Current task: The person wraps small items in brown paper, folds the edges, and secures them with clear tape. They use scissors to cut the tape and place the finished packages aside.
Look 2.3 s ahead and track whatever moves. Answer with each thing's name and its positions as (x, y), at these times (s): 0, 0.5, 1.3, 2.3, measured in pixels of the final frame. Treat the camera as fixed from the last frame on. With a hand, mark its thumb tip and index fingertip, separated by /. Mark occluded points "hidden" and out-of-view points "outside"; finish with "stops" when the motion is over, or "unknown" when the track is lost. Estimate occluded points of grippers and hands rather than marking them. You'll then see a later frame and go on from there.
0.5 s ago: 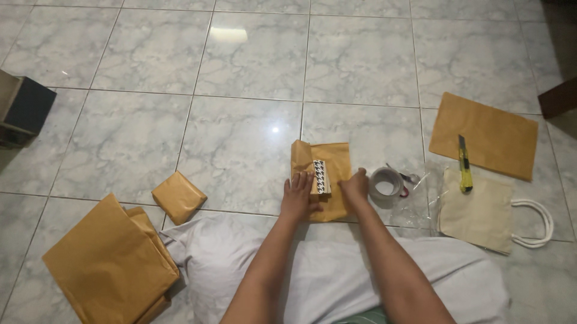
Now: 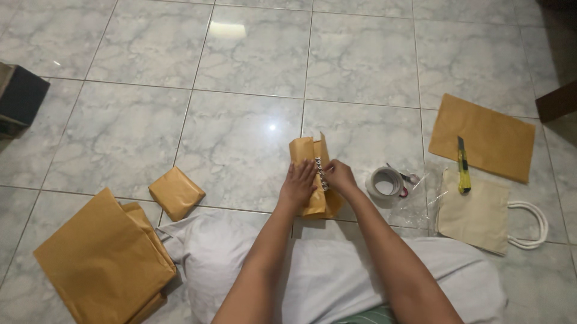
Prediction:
right hand: (324, 172)/(326, 169) (320, 178)/(321, 175) (346, 196)/(345, 186) (345, 194)/(341, 188)

